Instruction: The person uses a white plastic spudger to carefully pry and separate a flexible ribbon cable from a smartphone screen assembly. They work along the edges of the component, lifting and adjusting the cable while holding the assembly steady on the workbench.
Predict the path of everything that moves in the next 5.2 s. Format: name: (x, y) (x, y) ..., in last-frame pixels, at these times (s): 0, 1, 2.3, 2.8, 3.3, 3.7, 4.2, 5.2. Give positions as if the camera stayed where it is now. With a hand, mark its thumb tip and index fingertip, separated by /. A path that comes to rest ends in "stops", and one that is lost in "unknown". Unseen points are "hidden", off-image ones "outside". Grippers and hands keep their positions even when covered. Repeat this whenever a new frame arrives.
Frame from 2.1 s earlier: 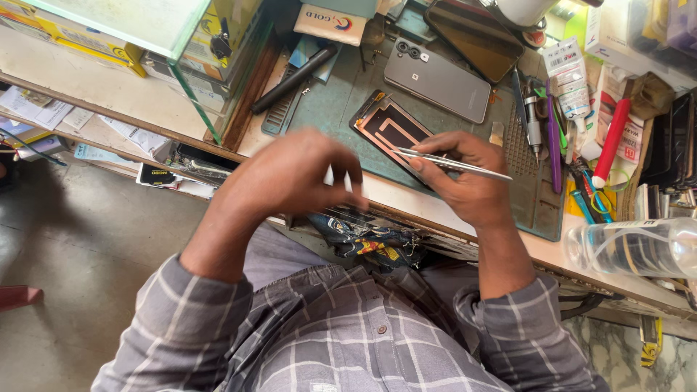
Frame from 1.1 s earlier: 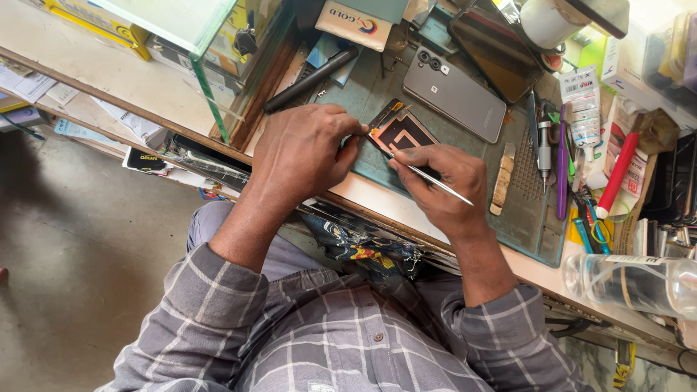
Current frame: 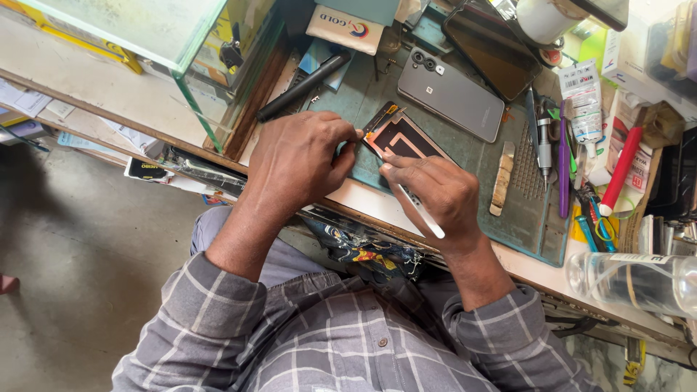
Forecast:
silver metal tweezers: (411, 197) (412, 192) (407, 199) (414, 198) (465, 196) (467, 188) (467, 185) (464, 193)
black phone screen assembly with copper-coloured strips: (404, 143) (404, 143) (404, 143) (404, 143) (404, 143) (414, 157) stops
left hand: (351, 146)/(349, 143) (352, 146)/(351, 139) (353, 149)/(351, 144) (353, 148)/(353, 142) (355, 151)/(356, 145) (357, 156)/(359, 145) (355, 163)/(365, 149) (361, 160)/(364, 146)
right hand: (385, 175)/(390, 174) (381, 173)/(391, 170) (379, 173)/(385, 172) (387, 176)/(392, 171) (425, 190)/(430, 174) (436, 184)/(440, 171) (434, 203)/(448, 168) (442, 200)/(443, 156)

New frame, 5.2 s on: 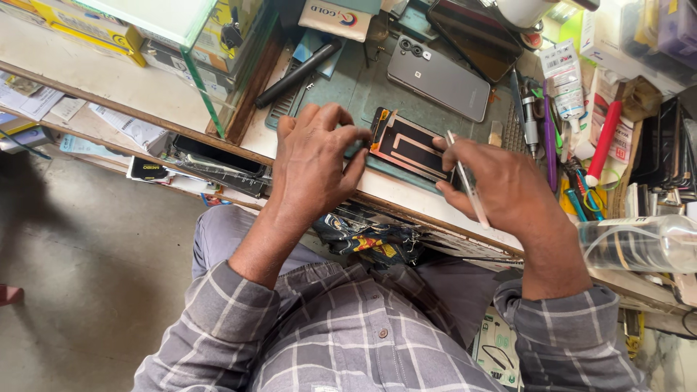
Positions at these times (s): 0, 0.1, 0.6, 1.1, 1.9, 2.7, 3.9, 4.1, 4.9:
silver metal tweezers: (466, 180) (472, 177) (476, 178) (490, 197) (468, 219) (461, 219) (457, 216) (450, 216) (439, 209)
black phone screen assembly with copper-coloured strips: (414, 147) (414, 148) (418, 151) (412, 167) (404, 172) stops
left hand: (363, 152)/(365, 138) (360, 154)/(365, 136) (368, 157)/(373, 133) (362, 151)/(361, 133) (379, 169)/(383, 133) stops
right hand: (444, 188)/(443, 144) (441, 188)/(451, 148) (442, 194)/(464, 168) (459, 180)/(457, 164) (434, 208)/(434, 195) (421, 207)/(425, 199) (419, 204)/(423, 197) (411, 203)/(416, 197) (398, 198)/(405, 191)

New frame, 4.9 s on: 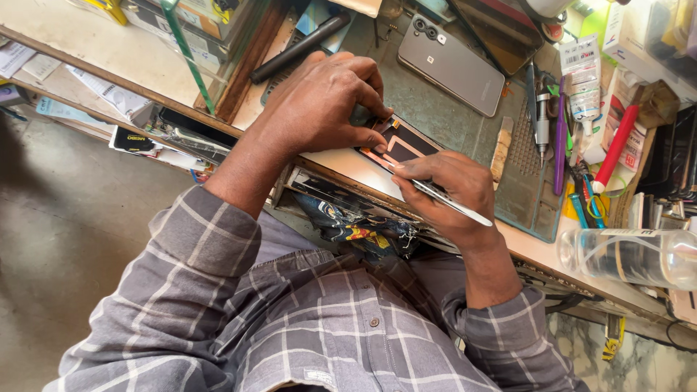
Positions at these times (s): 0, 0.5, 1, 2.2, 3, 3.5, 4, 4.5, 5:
silver metal tweezers: (439, 195) (435, 193) (431, 191) (439, 179) (438, 179) (443, 178) (441, 180) (485, 243) (500, 228)
left hand: (380, 149)/(387, 116) (372, 136)/(389, 117) (372, 143)/(389, 122) (345, 147)/(376, 135) (350, 135)/(378, 125) (351, 140)/(380, 126) (377, 161)/(377, 145) (364, 235)/(337, 231) (340, 202)/(344, 194)
right hand: (397, 181)/(405, 174) (392, 183)/(399, 172) (384, 180)/(392, 170) (396, 174)/(399, 159) (393, 175)/(399, 162) (398, 170)/(404, 161) (395, 175)/(400, 160) (437, 234)/(446, 219) (463, 214)/(475, 198)

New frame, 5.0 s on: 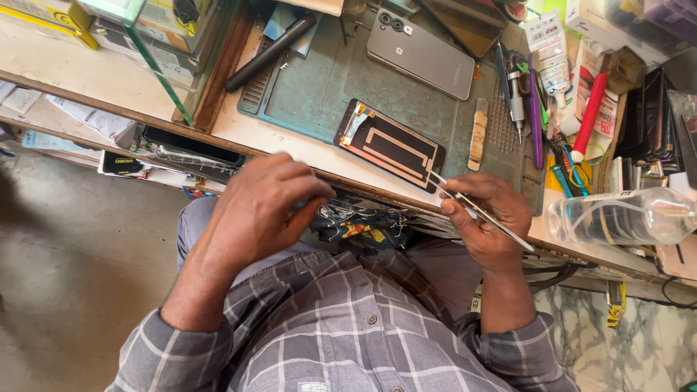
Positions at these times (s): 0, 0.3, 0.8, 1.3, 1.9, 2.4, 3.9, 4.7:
silver metal tweezers: (480, 212) (446, 195) (431, 190) (433, 196) (426, 200) (422, 201) (416, 259) (498, 213)
left hand: (321, 205)/(323, 197) (335, 167)/(334, 127) (351, 179)/(346, 129) (350, 178)/(343, 128) (350, 179)/(344, 129) (349, 178)/(344, 129) (360, 234)/(351, 223) (364, 268)/(338, 246)
right hand: (444, 202)/(454, 186) (416, 188)/(416, 172) (398, 181)/(399, 169) (399, 188)/(400, 174) (395, 191)/(395, 179) (389, 193)/(392, 179) (375, 251)/(382, 241) (468, 199)/(478, 192)

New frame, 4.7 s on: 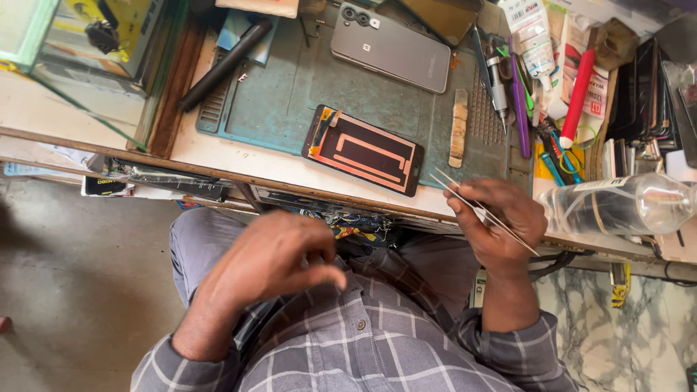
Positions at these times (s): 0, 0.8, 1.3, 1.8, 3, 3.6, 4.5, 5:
silver metal tweezers: (486, 212) (480, 189) (467, 192) (464, 186) (454, 211) (449, 209) (421, 195) (411, 187)
left hand: (344, 282)/(318, 260) (382, 218)/(384, 172) (383, 218)/(381, 175) (380, 222)/(382, 176) (337, 209)/(334, 140) (332, 202)/(332, 147) (331, 207)/(330, 148) (330, 207)/(329, 149)
right hand: (453, 199)/(464, 190) (447, 181)/(452, 164) (435, 179)/(435, 168) (436, 172)/(436, 160) (417, 203)/(419, 194) (411, 205)/(412, 195) (381, 190)/(382, 177) (378, 189)/(378, 177)

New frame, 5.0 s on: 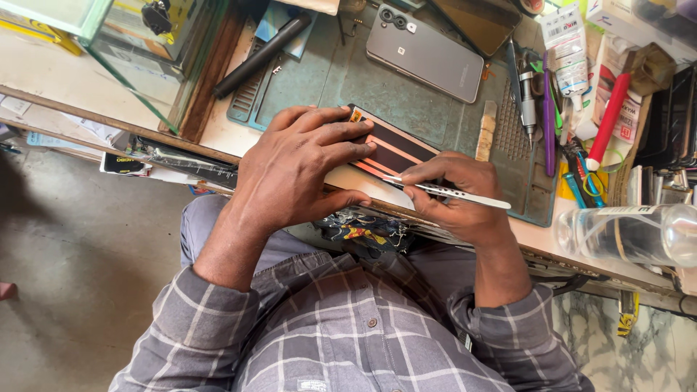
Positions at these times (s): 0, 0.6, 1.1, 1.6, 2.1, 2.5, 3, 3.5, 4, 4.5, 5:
silver metal tweezers: (446, 192) (455, 192) (455, 192) (455, 191) (456, 192) (456, 192) (461, 190) (456, 217) (485, 185) (436, 177) (432, 170)
left hand: (365, 204)/(371, 146) (366, 203)/(372, 146) (366, 202)/(372, 146) (367, 202)/(372, 146) (365, 202)/(372, 145) (366, 202)/(371, 147) (365, 200)/(370, 146) (392, 228)/(381, 194) (373, 222)/(343, 230) (343, 204)/(330, 167) (347, 206)/(327, 150)
right hand: (412, 191)/(414, 179) (418, 189)/(420, 180) (419, 191)/(418, 181) (416, 189)/(419, 180) (417, 189)/(420, 181) (417, 189)/(419, 180) (418, 189)/(422, 180) (415, 226)/(421, 210) (461, 191)/(454, 175) (397, 177)/(398, 165) (392, 172)/(393, 161)

